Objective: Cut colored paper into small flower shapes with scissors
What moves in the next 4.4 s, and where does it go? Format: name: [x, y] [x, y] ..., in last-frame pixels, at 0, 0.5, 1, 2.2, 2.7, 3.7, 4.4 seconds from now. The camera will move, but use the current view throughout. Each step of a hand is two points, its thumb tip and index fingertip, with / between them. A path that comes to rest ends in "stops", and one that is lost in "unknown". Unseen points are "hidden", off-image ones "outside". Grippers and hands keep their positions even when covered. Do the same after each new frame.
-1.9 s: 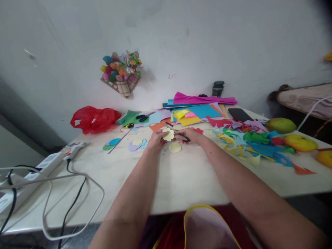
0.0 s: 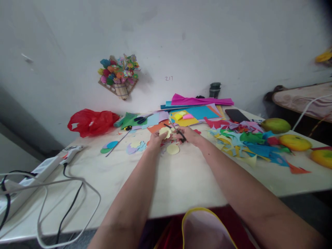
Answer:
right hand: [172, 137]/[174, 133] [172, 136]/[177, 139] stops

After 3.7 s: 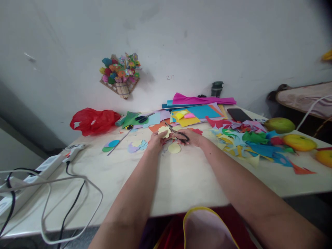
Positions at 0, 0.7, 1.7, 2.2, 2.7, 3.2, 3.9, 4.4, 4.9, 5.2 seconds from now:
pale yellow paper flower: [164, 131] [166, 132] [166, 132] [166, 132] [166, 132] [167, 132] [167, 132] [172, 135] [170, 132] [167, 129]
left hand: [168, 131]/[166, 129] [170, 131]/[168, 130] [169, 131]/[168, 130] [169, 131]/[168, 130] [170, 130]/[168, 129] [170, 130]/[168, 130] [171, 132]/[169, 132] [176, 137]/[175, 135] [173, 134]/[172, 132] [171, 132]/[170, 131]
right hand: [173, 136]/[176, 139] [172, 137]/[176, 139] [172, 136]/[174, 138] [172, 136]/[175, 139] [171, 137]/[175, 138] [172, 136]/[176, 138] [173, 137]/[175, 135] [176, 135]/[175, 127] [175, 134]/[174, 127] [175, 136]/[174, 130]

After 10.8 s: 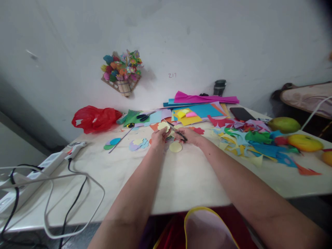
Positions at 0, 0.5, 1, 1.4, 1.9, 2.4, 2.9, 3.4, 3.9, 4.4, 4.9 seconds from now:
pale yellow paper flower: [164, 127] [163, 127] [163, 127] [164, 126] [167, 127] [172, 130] [172, 132] [169, 131] stops
black-handled scissors: [177, 132] [177, 132] [177, 131] [178, 130] [180, 126] [182, 124] [181, 126] [179, 129] stops
left hand: [167, 127]/[164, 126] [167, 127]/[164, 126] [166, 127]/[164, 126] [168, 127]/[166, 126] [170, 128]/[168, 128] [175, 131]/[174, 128] [174, 132]/[173, 132] [172, 129]/[171, 129] [171, 128]/[168, 129] stops
right hand: [174, 136]/[175, 136] [175, 135]/[176, 136] [173, 135]/[178, 136] [174, 133]/[177, 136] [175, 133]/[177, 128] [176, 129]/[179, 125] [175, 131]/[177, 125] [174, 135]/[176, 132] [174, 135]/[178, 136] stops

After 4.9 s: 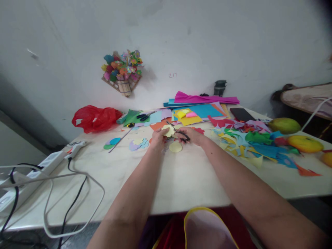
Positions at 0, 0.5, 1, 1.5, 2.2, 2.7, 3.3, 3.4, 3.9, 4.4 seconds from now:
pale yellow paper flower: [169, 131] [169, 131] [168, 130] [167, 130] [176, 135] [174, 130] [167, 125] stops
black-handled scissors: [178, 131] [178, 132] [178, 133] [178, 132] [181, 125] [183, 123] [180, 127] [180, 127] [181, 130] [180, 131]
left hand: [170, 128]/[167, 128] [169, 128]/[167, 128] [169, 128]/[167, 128] [170, 127]/[166, 128] [180, 136]/[177, 135] [177, 133]/[176, 130] [172, 128]/[170, 127] stops
right hand: [174, 136]/[176, 137] [173, 135]/[176, 136] [171, 136]/[176, 137] [171, 137]/[175, 136] [177, 132]/[177, 125] [178, 130]/[180, 125] [176, 132]/[178, 130] [176, 131]/[179, 132] [176, 133]/[182, 136] [176, 136]/[182, 138]

